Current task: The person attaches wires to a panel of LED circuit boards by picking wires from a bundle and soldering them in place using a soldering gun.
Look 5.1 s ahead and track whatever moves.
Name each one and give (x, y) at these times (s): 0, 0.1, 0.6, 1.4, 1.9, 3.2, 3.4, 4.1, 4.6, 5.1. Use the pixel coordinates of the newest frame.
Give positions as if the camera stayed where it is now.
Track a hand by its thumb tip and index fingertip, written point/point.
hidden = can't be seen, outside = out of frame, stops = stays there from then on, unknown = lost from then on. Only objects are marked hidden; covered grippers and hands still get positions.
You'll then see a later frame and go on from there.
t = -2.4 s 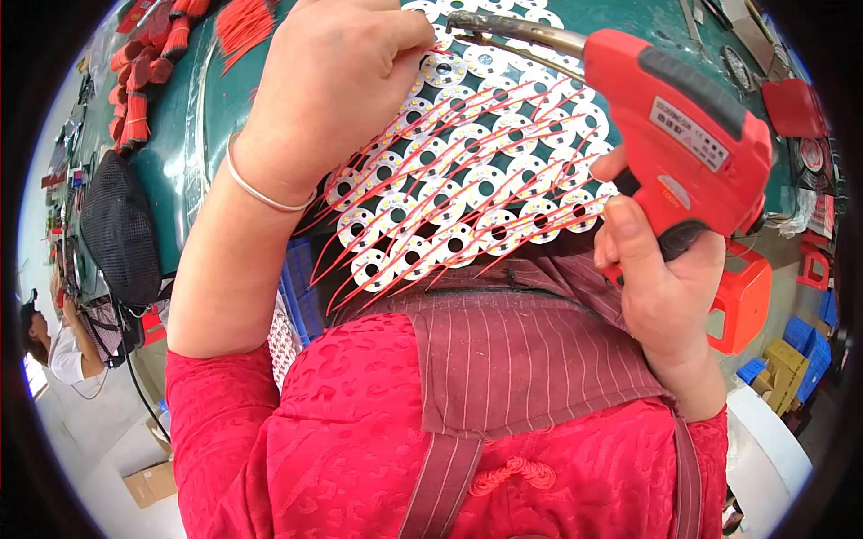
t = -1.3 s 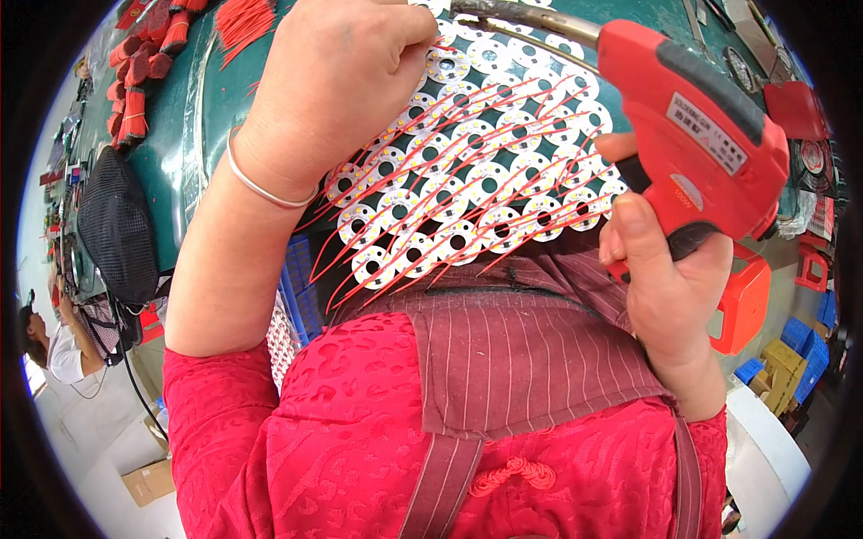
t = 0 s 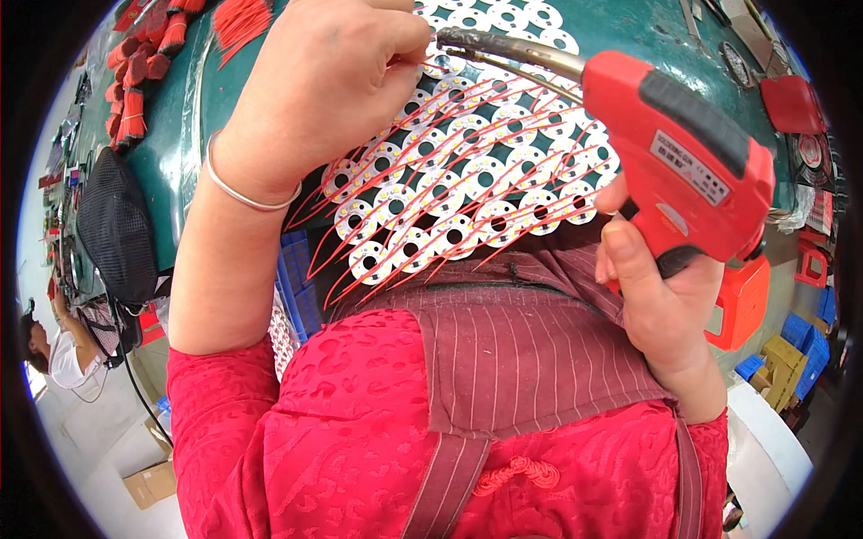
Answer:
red soldering gun: (678, 159) (680, 159) (681, 157) (713, 170) (707, 178) (698, 176) (700, 178) (689, 179) (680, 178) (698, 180)
few thin red wires: (431, 66) (432, 66) (434, 64) (443, 68) (449, 71) (446, 73) stops
left hand: (414, 60)/(413, 61) (412, 59)/(410, 61) (411, 60)/(409, 61) (417, 44)/(440, 35) (426, 70)/(446, 62) (434, 64)/(445, 62) (431, 64)/(443, 63) (429, 75)/(446, 68) stops
right hand: (606, 235)/(611, 186) (609, 227)/(617, 174) (611, 227)/(617, 185) (653, 227)/(651, 193) (646, 236)/(643, 210) (637, 234)/(635, 227) (637, 238)/(638, 207) (626, 243)/(634, 181) (616, 244)/(631, 184) (631, 242)/(634, 191)

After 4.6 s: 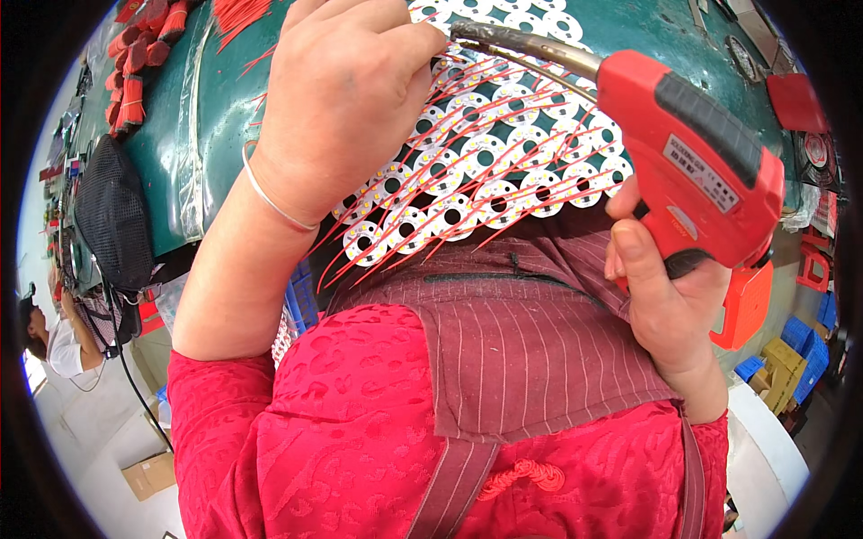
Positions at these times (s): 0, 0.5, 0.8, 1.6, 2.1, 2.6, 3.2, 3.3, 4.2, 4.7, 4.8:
red soldering gun: (688, 163) (706, 164) (706, 166) (734, 189) (719, 179) (703, 173) (715, 176) (720, 176) (708, 161) (694, 150) (693, 151)
few thin red wires: (442, 55) (443, 55) (444, 51) (494, 37) (495, 46) (494, 45) (491, 41) (496, 33) (471, 31) stops
left hand: (426, 54)/(444, 47) (427, 51)/(443, 45) (429, 43)/(447, 40) (466, 30)/(480, 28) (479, 49)/(495, 40) (479, 54)/(485, 46) (472, 38)/(481, 35) (470, 27)/(482, 24) (460, 30)/(470, 28) (458, 33)/(458, 35) (459, 33)/(459, 35)
right hand: (621, 229)/(637, 168) (637, 226)/(640, 174) (639, 226)/(638, 182) (664, 235)/(678, 185) (656, 230)/(667, 181) (644, 226)/(665, 168) (651, 225)/(660, 183) (653, 225)/(657, 192) (641, 219)/(651, 191) (633, 211)/(644, 158) (633, 209)/(647, 160)

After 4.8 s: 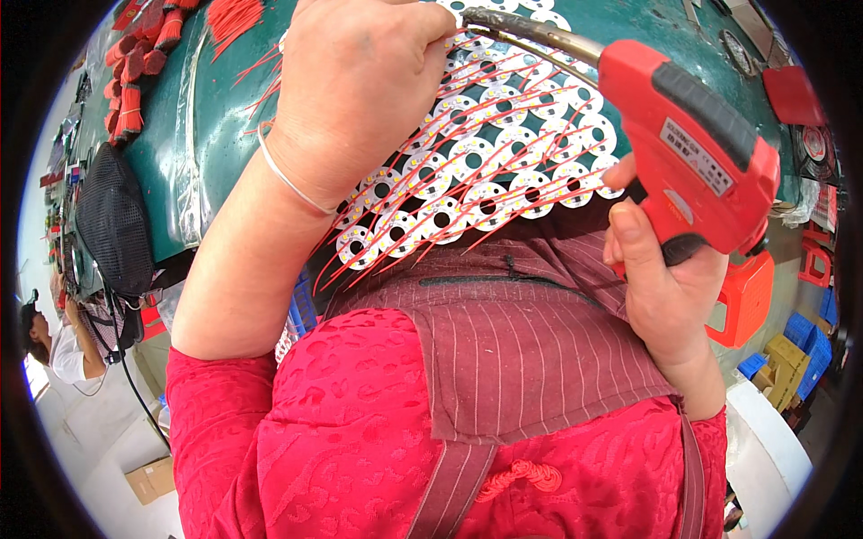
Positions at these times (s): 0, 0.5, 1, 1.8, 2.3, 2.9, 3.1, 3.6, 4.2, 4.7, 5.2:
red soldering gun: (685, 147) (699, 147) (713, 138) (698, 108) (684, 103) (681, 102) (678, 104) (708, 103) (687, 30) (679, 15) (677, 17)
few thin red wires: (456, 34) (455, 33) (439, 5) (450, 19) (451, 20) (449, 22) (448, 22) (444, 27) hidden hidden hidden
left hand: (445, 36)/(444, 39) (443, 35)/(443, 37) (425, 10)/(441, 4) (435, 12)/(450, 8) (429, 14)/(444, 13) unknown
right hand: (624, 208)/(638, 157) (636, 207)/(639, 182) (651, 196)/(647, 177) (639, 177)/(643, 134) (630, 174)/(633, 143) (622, 170)/(630, 131) (621, 176)/(632, 137) (649, 162)/(648, 120) (684, 68)/(654, 32) (688, 59)/(646, 16) (684, 58)/(647, 16)

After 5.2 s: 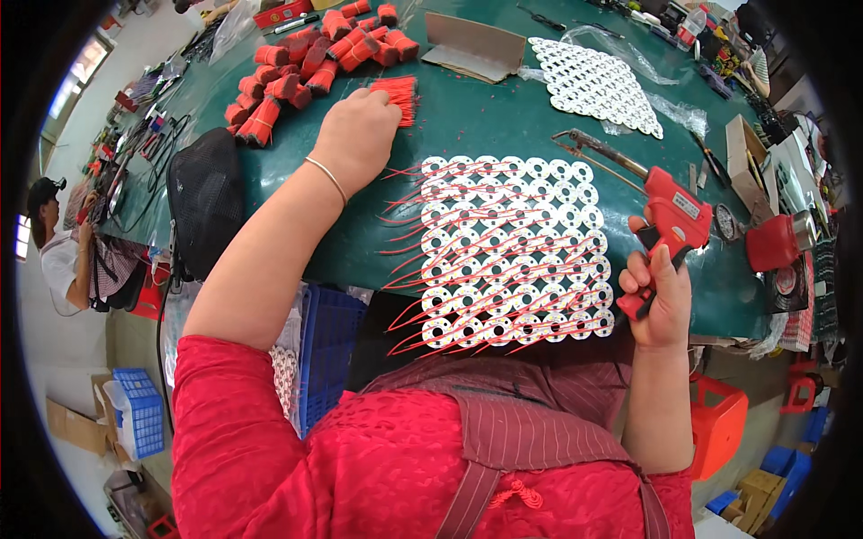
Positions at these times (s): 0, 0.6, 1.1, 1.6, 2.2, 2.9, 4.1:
small bunch of red wires: hidden hidden hidden hidden (386, 121) (392, 121) (533, 165)
left hand: (382, 126)/(384, 125) (381, 120)/(389, 118) (375, 120)/(385, 115) (380, 121)/(391, 117) (378, 127)/(379, 116) (369, 122)/(374, 120) (516, 153)/(524, 152)

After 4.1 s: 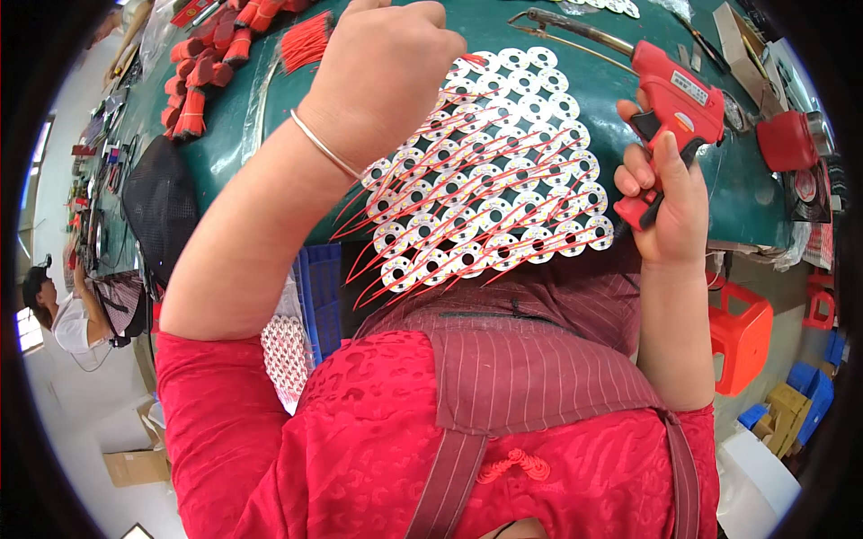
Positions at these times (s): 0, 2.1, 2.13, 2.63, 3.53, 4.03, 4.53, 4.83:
red soldering gun: (674, 98) (639, 108) (639, 108) (653, 102) (659, 118) (655, 118) stops
small bunch of red wires: (472, 59) (479, 70) (479, 70) (479, 68) (490, 76) stops
left hand: (446, 50)/(458, 47) (452, 76)/(466, 61) (453, 76)/(467, 62) (462, 73)/(477, 60) (468, 75)/(490, 66) stops
right hand: (673, 131)/(646, 93) (596, 173)/(604, 142) (596, 173)/(604, 143) (617, 158)/(618, 127) (623, 171)/(622, 165) (614, 177)/(616, 161) (615, 174)/(618, 176) (612, 174)/(617, 176)

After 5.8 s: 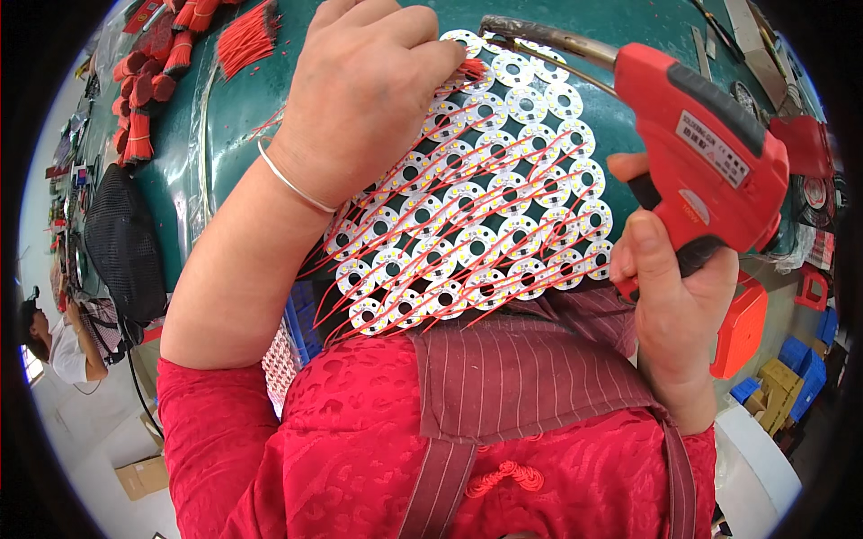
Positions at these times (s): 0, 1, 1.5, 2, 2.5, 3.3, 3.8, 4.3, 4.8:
red soldering gun: (699, 146) (714, 190) (695, 186) (690, 182) (700, 184) (714, 193) (722, 197) (717, 197) (705, 190)
small bunch of red wires: (471, 67) (475, 86) (468, 87) (470, 85) (470, 78) (399, 19) (475, 76) (475, 80) (466, 83)
left hand: (449, 62)/(470, 55) (457, 77)/(475, 71) (449, 81)/(462, 72) (459, 81)/(466, 73) (446, 75)/(466, 66) (382, 21)/(390, 9) (444, 72)/(472, 60) (443, 83)/(472, 71) (432, 82)/(448, 72)
right hand: (642, 210)/(637, 209) (655, 253)/(654, 220) (633, 249)/(636, 246) (627, 250)/(640, 189) (637, 249)/(635, 236) (653, 253)/(665, 190) (664, 259)/(674, 191) (661, 260)/(668, 191) (645, 255)/(653, 197)

